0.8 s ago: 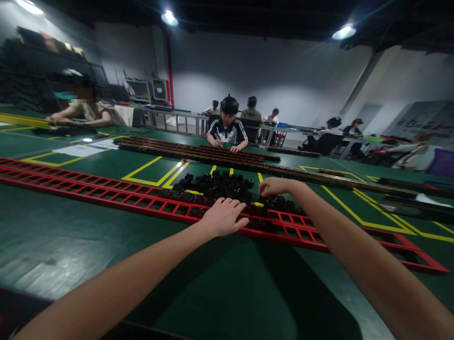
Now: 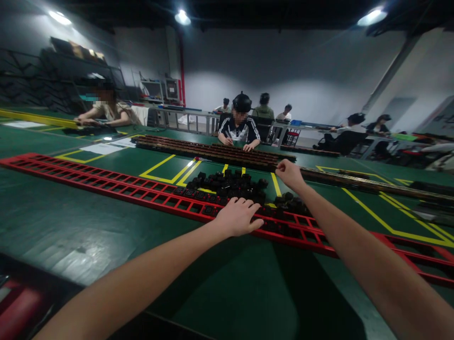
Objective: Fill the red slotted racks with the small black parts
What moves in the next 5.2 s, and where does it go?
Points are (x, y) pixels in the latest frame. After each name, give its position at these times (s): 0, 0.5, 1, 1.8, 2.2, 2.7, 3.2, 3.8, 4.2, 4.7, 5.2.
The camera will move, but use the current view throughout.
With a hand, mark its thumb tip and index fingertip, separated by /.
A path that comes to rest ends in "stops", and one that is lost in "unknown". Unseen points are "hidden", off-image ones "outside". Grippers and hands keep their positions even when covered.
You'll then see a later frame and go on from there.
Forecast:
small black plastic part: hidden (279, 193) (295, 186) (316, 214) (314, 216) (311, 214) (307, 214) (301, 219) stops
right hand: (276, 171)/(276, 169) (283, 192)/(275, 189) (298, 182)/(290, 178) (300, 215)/(300, 204) (301, 214)/(293, 203) (298, 216)/(294, 204) (297, 215)/(294, 206) (291, 221)/(286, 208) (289, 220)/(283, 208) stops

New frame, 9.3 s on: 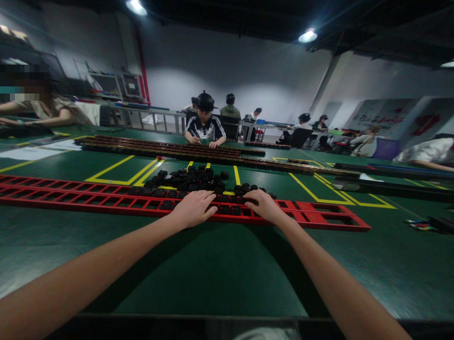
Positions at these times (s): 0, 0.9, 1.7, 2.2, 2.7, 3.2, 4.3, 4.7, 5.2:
small black plastic part: hidden hidden hidden hidden hidden hidden (268, 191) (266, 190) (259, 192)
right hand: (245, 203)/(240, 199) (246, 203)/(240, 199) (246, 203)/(240, 198) (246, 203)/(240, 199) (246, 203)/(240, 199) (245, 203)/(240, 199) (269, 190)/(266, 187) (269, 188)/(264, 185) (262, 189)/(257, 188)

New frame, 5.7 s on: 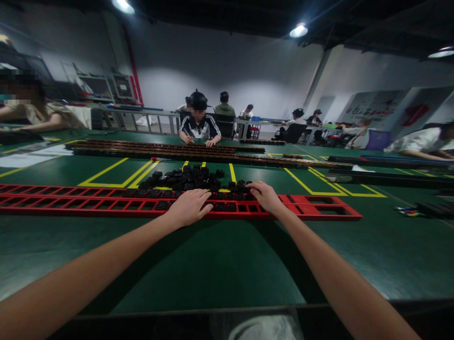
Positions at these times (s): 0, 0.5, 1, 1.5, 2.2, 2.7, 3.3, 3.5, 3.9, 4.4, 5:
small black plastic part: (249, 190) (248, 192) (251, 192) (251, 192) (244, 199) (242, 204) (241, 207) stops
right hand: (251, 190)/(245, 188) (251, 191)/(245, 191) (253, 192)/(246, 191) (247, 197)/(245, 188) (243, 204)/(242, 199) (242, 209)/(241, 203) (246, 194)/(247, 197) (246, 196)/(244, 195) (256, 191)/(255, 189) stops

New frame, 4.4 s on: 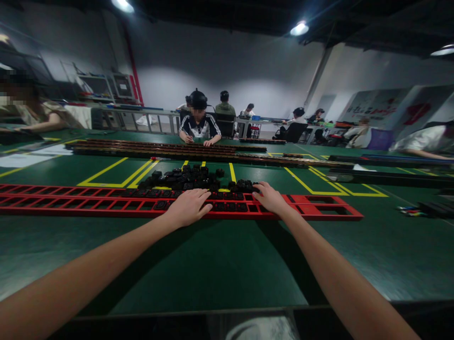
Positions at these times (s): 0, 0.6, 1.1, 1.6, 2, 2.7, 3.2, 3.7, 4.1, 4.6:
right hand: (253, 192)/(252, 187) (255, 192)/(255, 187) (258, 191)/(257, 188) (262, 189)/(257, 180) (262, 187)/(256, 181) (255, 189)/(263, 187) (259, 186)/(256, 193) (256, 186)/(258, 193) (256, 188)/(256, 194) (253, 189)/(253, 194)

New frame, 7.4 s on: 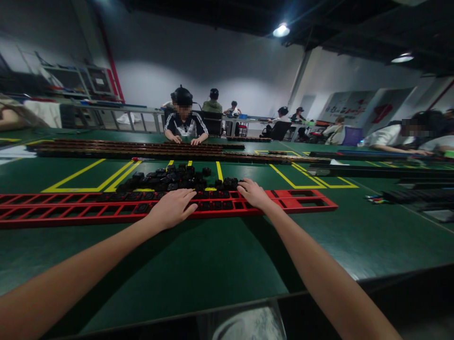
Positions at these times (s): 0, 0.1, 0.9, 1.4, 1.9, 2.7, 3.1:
small black plastic part: hidden hidden (245, 187) (250, 180) (253, 178) (265, 184) (265, 191)
right hand: (238, 186)/(236, 186) (238, 186)/(237, 188) (241, 185)/(241, 189) (247, 183)/(247, 177) (248, 181)/(252, 177) (262, 180)/(261, 182) (261, 186)/(261, 188)

